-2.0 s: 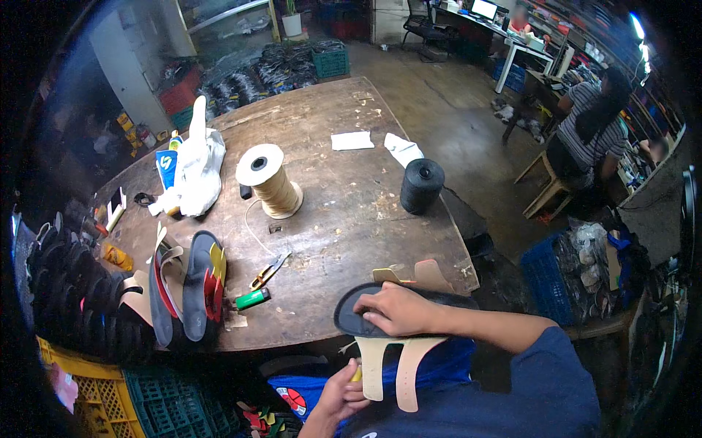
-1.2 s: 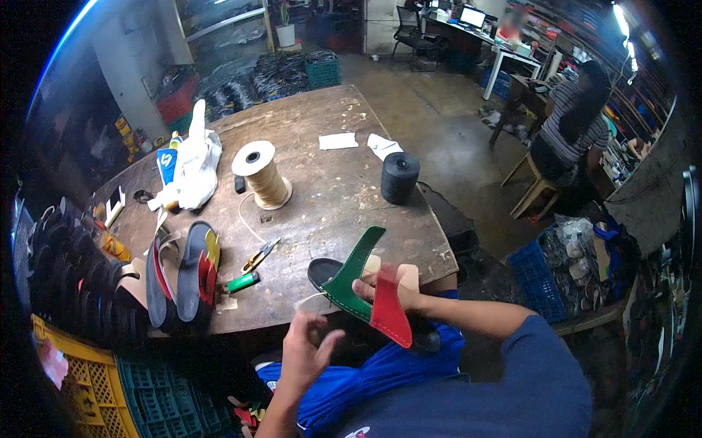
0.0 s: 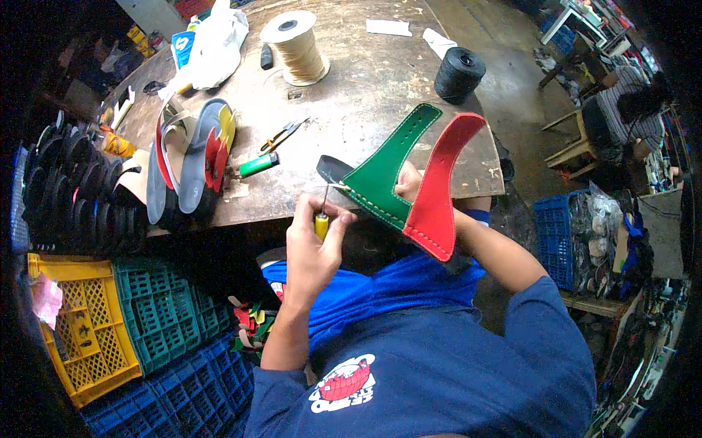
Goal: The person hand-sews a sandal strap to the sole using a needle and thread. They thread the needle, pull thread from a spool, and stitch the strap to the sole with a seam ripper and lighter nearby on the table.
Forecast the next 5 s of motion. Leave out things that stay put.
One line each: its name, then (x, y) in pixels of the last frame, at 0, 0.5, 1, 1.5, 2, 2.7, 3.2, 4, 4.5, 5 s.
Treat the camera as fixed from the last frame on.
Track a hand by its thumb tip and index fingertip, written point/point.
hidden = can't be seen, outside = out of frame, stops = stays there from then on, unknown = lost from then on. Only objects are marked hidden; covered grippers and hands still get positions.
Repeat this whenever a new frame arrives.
yellow-handled stitching awl: (322, 218) (312, 216) (314, 215) (324, 211) (338, 209) (340, 212) (345, 209) (350, 207) (355, 203) (346, 204)
left hand: (347, 215)/(334, 209) (322, 209)/(319, 203) (333, 209)/(332, 208) (349, 205)/(348, 190) (356, 203)/(349, 196) (360, 204)/(350, 212) (370, 200)/(357, 204) (377, 194)/(378, 197) (382, 186)/(381, 190) (366, 182)/(364, 192)
right hand: (368, 193)/(362, 175) (370, 189)/(361, 176) (368, 190)/(358, 177) (367, 198)/(363, 183) (366, 197)/(362, 180) (373, 187)/(371, 182) (389, 183)/(373, 178) (370, 202)/(365, 177) (361, 143)/(354, 137) (338, 151)/(336, 149)

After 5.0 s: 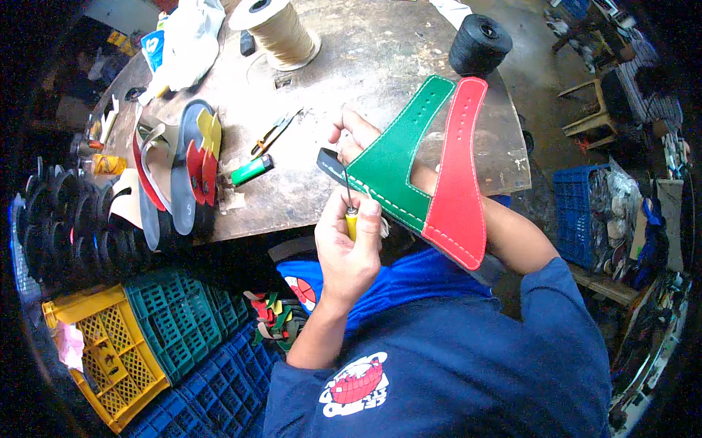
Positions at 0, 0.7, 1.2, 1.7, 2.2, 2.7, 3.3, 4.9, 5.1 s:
black-soled sandal with green and red straps: (411, 203) (404, 216) (406, 192) (406, 193) (406, 192) (398, 200) stops
yellow-handled stitching awl: (352, 217) (293, 250) (300, 234) (301, 230) (315, 234) (267, 169) (293, 168) stops
yellow thread snips: (275, 131) (275, 131) (275, 131) (275, 131) (275, 131) (275, 131) (258, 136) (327, 218) (325, 216)
left hand: (374, 196)/(372, 204) (292, 256)/(293, 245) (313, 234)/(319, 226) (314, 230)/(319, 223) (325, 235)/(331, 225) (280, 158)/(276, 150) (258, 137)/(251, 136) (327, 221)/(318, 217) (326, 224)/(317, 217)
right hand: (338, 151)/(337, 146) (323, 192)/(306, 180) (389, 203)/(362, 214) (387, 207)/(366, 216) (388, 207)/(369, 217) (375, 229)/(353, 218) (342, 199)/(342, 190) (350, 198)/(351, 188) (347, 198)/(349, 186)

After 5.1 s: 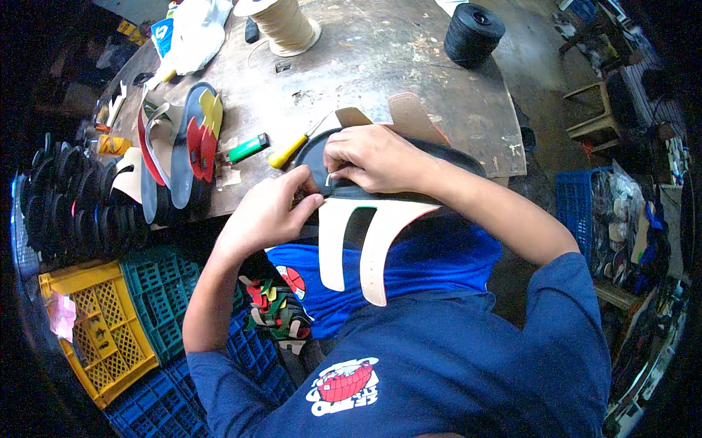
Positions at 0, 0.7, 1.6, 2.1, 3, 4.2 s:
black-soled sandal with green and red straps: (387, 175) (391, 172) (383, 163) (418, 71) stops
yellow thread snips: (316, 193) (267, 129) (272, 93) stops
black thread spool: (473, 36) (473, 36) (512, 54) (484, 245) (489, 225) (516, 120)
left hand: (317, 201)/(308, 194) (274, 133)/(265, 128) (373, 192)/(342, 163) (465, 244)/(473, 219) (404, 285)/(404, 304) (162, 313)/(183, 325)
right hand: (339, 177)/(341, 165) (404, 224)/(411, 219) (501, 57)/(535, 32) (463, 273)/(537, 189) (538, 223)/(487, 182) (487, 183)/(477, 179)

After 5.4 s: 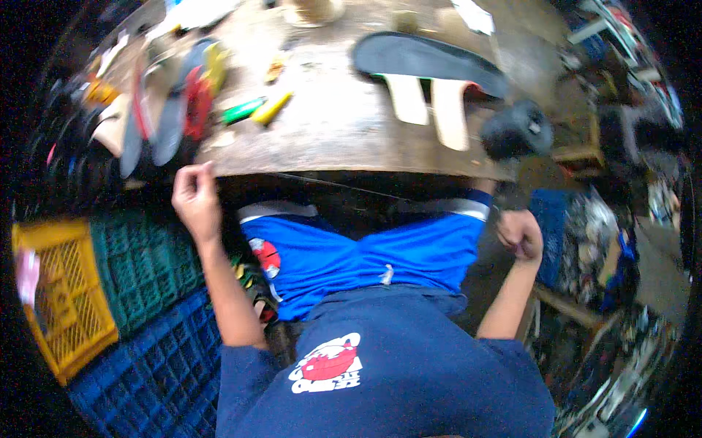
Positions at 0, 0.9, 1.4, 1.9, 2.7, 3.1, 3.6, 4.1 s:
yellow thread snips: (276, 66) (276, 66) (276, 66) (275, 55) (491, 202) (501, 194) (339, 119) (337, 102)
left hand: (208, 162)/(209, 175) (217, 169)/(217, 174) (235, 163)/(234, 158) (281, 58)/(269, 49) (491, 185)/(492, 209) (499, 178)/(498, 205) (336, 120)/(339, 120) (439, 263)/(443, 258)
right hand: (531, 224)/(518, 243) (515, 182)/(517, 180) (531, 192)/(531, 190) (523, 198)/(525, 189) (510, 205)/(519, 188) (502, 209)/(513, 186) (506, 202)/(508, 197) (451, 227)/(470, 204)

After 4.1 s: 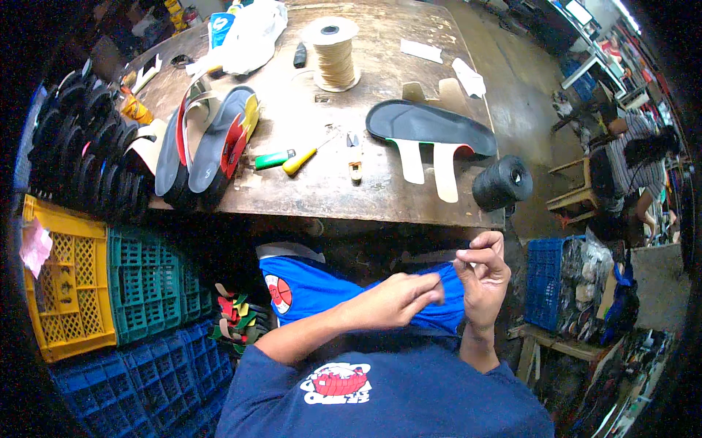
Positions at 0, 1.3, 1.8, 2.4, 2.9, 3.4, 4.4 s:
beige thread spool with white ends: (333, 55) (320, 43) (533, 105) (524, 166) (487, 168) (483, 163) (483, 163)
left hand: (436, 299)/(440, 295) (318, 271)/(305, 242) (373, 252)/(371, 259) (149, 334)/(174, 346) (210, 321)/(237, 325) (388, 304)/(376, 295) (369, 269)/(350, 255)
right hand: (447, 266)/(462, 246) (325, 36)/(307, 11) (576, 101)/(579, 66) (541, 173)/(561, 166) (466, 172)/(517, 159) (408, 249)/(394, 249) (389, 233)/(372, 240)

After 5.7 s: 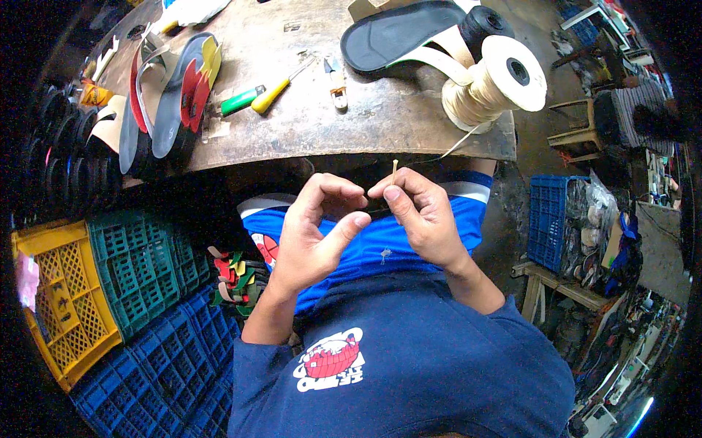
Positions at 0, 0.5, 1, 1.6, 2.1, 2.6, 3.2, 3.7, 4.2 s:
left hand: (365, 214)/(355, 197) (362, 204)/(355, 198) (371, 213)/(362, 205) (373, 224)/(376, 213) (370, 250)/(366, 242) (380, 212)/(378, 208) (362, 201)/(357, 206) (368, 200)/(362, 192) (372, 199)/(366, 191)
right hand: (384, 191)/(375, 196) (378, 212)/(373, 213) (378, 228)/(386, 233) (387, 227)/(395, 242) (388, 214)/(397, 223) (382, 204)/(388, 203) (370, 204)/(367, 195) (377, 198)/(375, 194) (383, 203)/(380, 200)

